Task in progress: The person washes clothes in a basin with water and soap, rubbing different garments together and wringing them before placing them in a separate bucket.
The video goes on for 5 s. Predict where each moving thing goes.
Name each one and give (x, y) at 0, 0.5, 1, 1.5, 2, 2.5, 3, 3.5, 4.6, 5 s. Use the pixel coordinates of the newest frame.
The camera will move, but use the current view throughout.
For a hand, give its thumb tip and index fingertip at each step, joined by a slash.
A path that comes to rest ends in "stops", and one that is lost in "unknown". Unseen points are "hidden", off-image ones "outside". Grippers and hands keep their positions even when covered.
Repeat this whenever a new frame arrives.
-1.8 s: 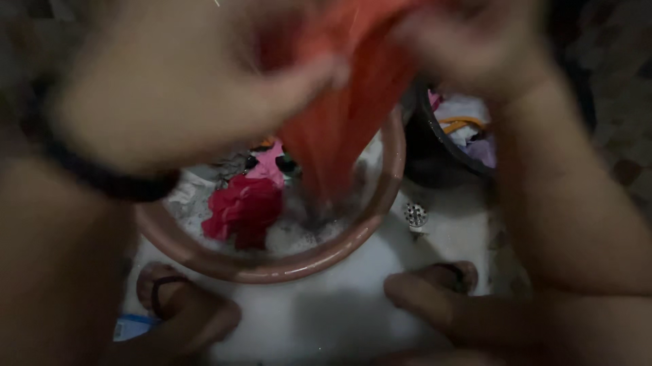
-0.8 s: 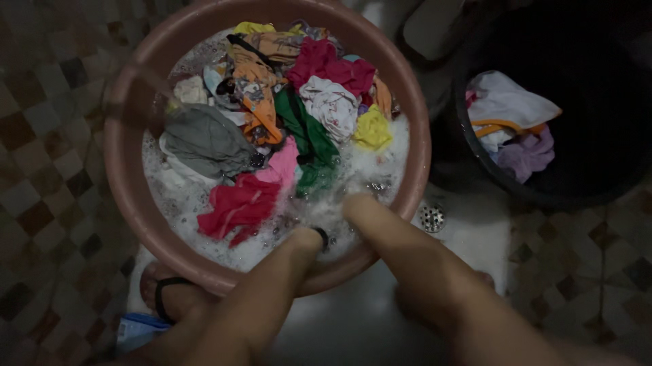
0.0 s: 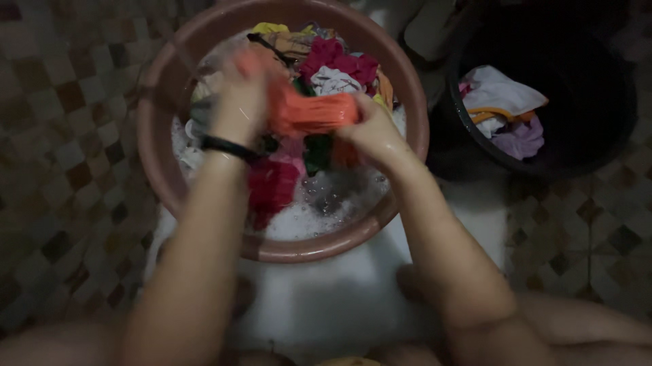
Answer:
coral orange garment: (306, 107) (351, 116) (358, 151) (501, 30) (521, 82) stops
yellow and purple garment: (382, 103) (382, 103) (382, 103) (384, 117) (343, 161) (336, 193) (343, 103) (341, 160) (336, 121) (341, 132)
left hand: (271, 52)/(272, 57) (340, 70)/(333, 79) (387, 183)/(389, 172) (377, 104)/(376, 81) (339, 193)/(335, 184) (331, 189)/(323, 170) (311, 79)/(343, 96) (337, 151)/(320, 143) (322, 86)/(352, 101) (337, 116)/(339, 117)
right hand: (335, 131)/(333, 104) (371, 79)/(348, 73) (326, 143)/(326, 156) (558, 35)/(536, 23) (351, 169)/(347, 161) (329, 179)/(325, 172) (335, 84)/(351, 72) (361, 140)/(369, 134) (325, 116)/(331, 113) (358, 109)/(355, 114)

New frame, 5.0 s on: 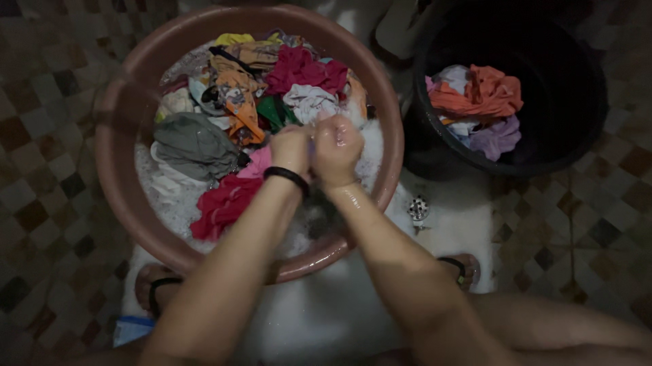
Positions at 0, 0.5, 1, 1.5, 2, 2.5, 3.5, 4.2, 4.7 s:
yellow and purple garment: (311, 145) (512, 16) (455, 90) stops
white garment with red floral print: hidden hidden (321, 179) (275, 156) (312, 205) (277, 186) (299, 136) (479, 92) (479, 92)
dark green garment: (275, 112) (275, 112) (275, 112) (275, 112) (275, 112) hidden hidden (329, 186) (314, 201)
left hand: (307, 128)/(310, 129) (360, 167)/(359, 146) (324, 196)/(318, 197) (251, 106)/(230, 43) (313, 219)/(308, 193) (324, 121)/(317, 94) (299, 109)/(308, 114) (328, 206)/(331, 199) (315, 219)/(307, 207)
right hand: (323, 123)/(320, 128) (504, 21)/(509, 20) (326, 175)/(330, 174) (362, 150)/(359, 136) (320, 211)/(324, 194) (322, 141)/(316, 102) (302, 115)/(295, 122) (342, 146)/(334, 135) (311, 202)/(310, 190)

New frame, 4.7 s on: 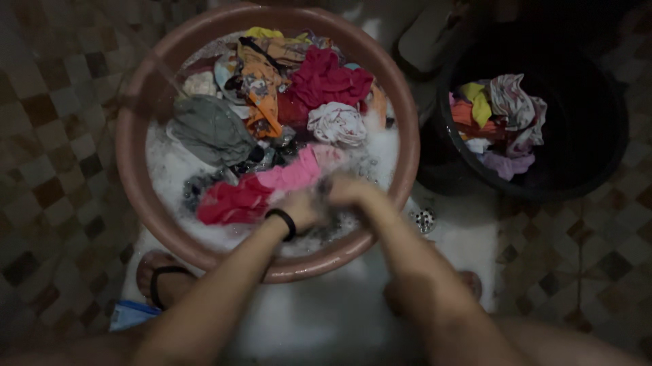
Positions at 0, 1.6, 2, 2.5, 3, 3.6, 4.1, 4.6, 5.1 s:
dark green garment: (324, 203) (505, 77) (480, 111) stops
mint blue garment: hidden hidden hidden (312, 56) (291, 153) (320, 138) (302, 175) (352, 123) (356, 142)
bright pink underwear: (292, 171) (292, 171) (292, 171) (292, 171) (292, 171) (292, 171) (304, 186) (313, 198) (266, 134)
left hand: (323, 221)/(316, 208) (340, 133)/(349, 139) (323, 223)/(319, 213) (263, 22)/(275, 21) (292, 124)/(311, 128) (282, 131)/(283, 122) (324, 220)/(323, 195) (321, 181)/(318, 175) (240, 75)/(253, 73)
right hand: (321, 204)/(321, 192) (549, 69)/(567, 57) (431, 100)/(454, 98) (325, 164)/(319, 145) (249, 174)/(261, 160) (339, 141)/(366, 108) (322, 199)/(326, 187) (369, 113)/(377, 93) (375, 119)/(360, 100)

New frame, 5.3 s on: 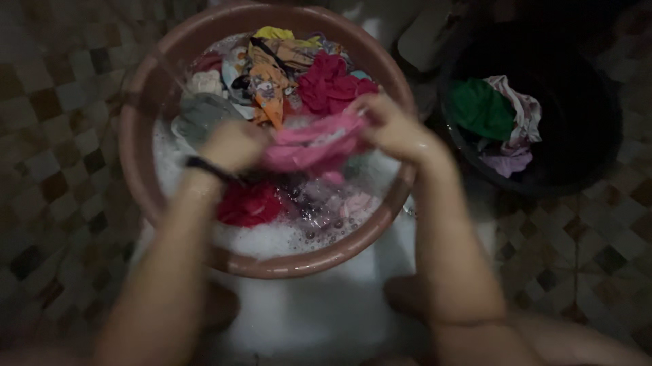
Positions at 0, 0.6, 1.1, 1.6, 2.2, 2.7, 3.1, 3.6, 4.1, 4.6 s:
mint blue garment: (361, 139) (361, 139) (343, 136) (314, 143) (337, 131) (303, 158) (308, 163) (308, 165) (341, 102) (328, 176)
bright pink underwear: (314, 144) (305, 185) (308, 167) (316, 193) (316, 182) (295, 198) (280, 168) (277, 158) (268, 123) (281, 135)
left hand: (273, 141)/(268, 147) (316, 194)/(313, 193) (313, 148)/(313, 139) (311, 110)/(318, 128) (327, 145)/(332, 132) (285, 152)/(279, 134) (296, 182)/(298, 161) (283, 162)/(286, 146) (358, 45)/(371, 1) (314, 186)/(308, 176)
right hand: (361, 138)/(350, 125) (321, 189)/(317, 185) (364, 119)/(361, 121) (325, 142)/(331, 124) (341, 121)/(335, 123) (342, 145)/(343, 137) (331, 193)/(323, 162) (339, 173)/(328, 158) outside (329, 144)/(330, 128)

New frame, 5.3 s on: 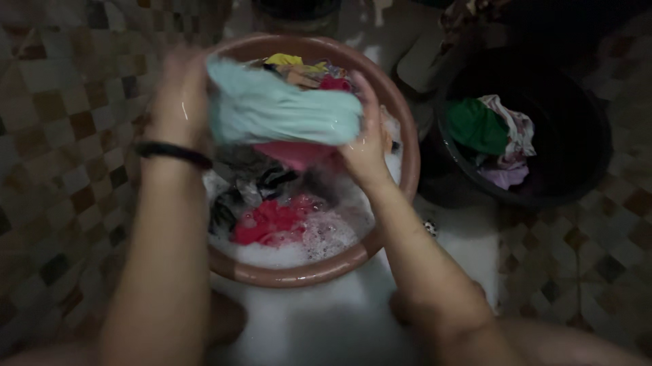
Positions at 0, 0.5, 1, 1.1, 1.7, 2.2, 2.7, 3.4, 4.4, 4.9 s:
mint blue garment: (285, 110) (314, 128) (335, 127) (339, 126) (482, 85) (463, 101) stops
bright pink underwear: (295, 155) (290, 84) (336, 110) (339, 109) (463, 95) hidden hidden hidden hidden hidden
pale pink printed garment: (326, 230) (326, 230) (326, 230) (326, 230) (347, 219) (335, 141) (324, 190) (330, 150) (316, 188) (322, 166)
left hand: (227, 72)/(230, 72) (271, 79)/(281, 76) (350, 114)/(341, 116) (359, 117)/(348, 120) (353, 210)/(341, 203) (338, 132)/(346, 111) (317, 174)/(316, 173) (311, 127)/(319, 140) (319, 208)/(314, 192) (337, 150)/(319, 113)
right hand: (316, 131)/(349, 83) (317, 155)/(347, 111) (305, 160)/(317, 114) (315, 162)/(321, 122) (479, 117)/(446, 98) (355, 150)/(348, 131) (337, 203)/(338, 186) (347, 133)/(337, 122) (318, 194)/(325, 176) (361, 127)/(359, 120)

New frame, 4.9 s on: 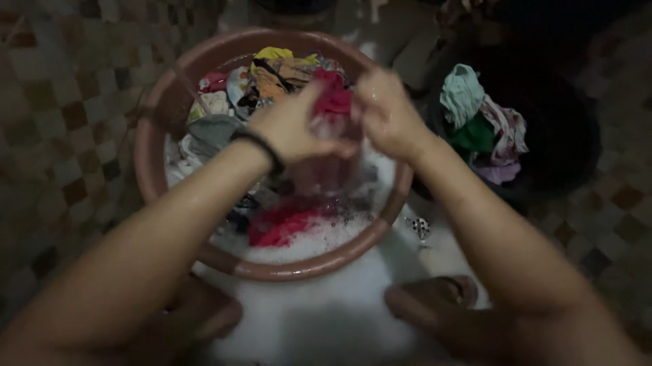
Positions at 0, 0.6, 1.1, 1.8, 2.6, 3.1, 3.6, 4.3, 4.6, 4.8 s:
pale pink printed garment: (328, 158) (307, 123) (344, 126) (365, 119) (524, 160) stops
white garment with small print: hidden hidden hidden hidden hidden hidden (326, 204) (377, 132) (334, 172) (333, 198)
green and white patterned garment: hidden hidden hidden hidden (348, 173) (330, 176) (315, 179) hidden hidden hidden
left hand: (342, 142)/(324, 106) (255, 99)/(275, 115) (340, 84)/(341, 100) (376, 149)/(378, 132) (343, 167)/(340, 166) unknown
right hand: (365, 120)/(363, 114) (319, 138)/(312, 108) (365, 89)/(338, 91) (317, 136)/(312, 135) (413, 113)/(378, 104) (345, 161)/(345, 159) (334, 211)/(333, 202) (422, 95)/(419, 86) (355, 172)/(364, 156) (331, 199)/(340, 189)

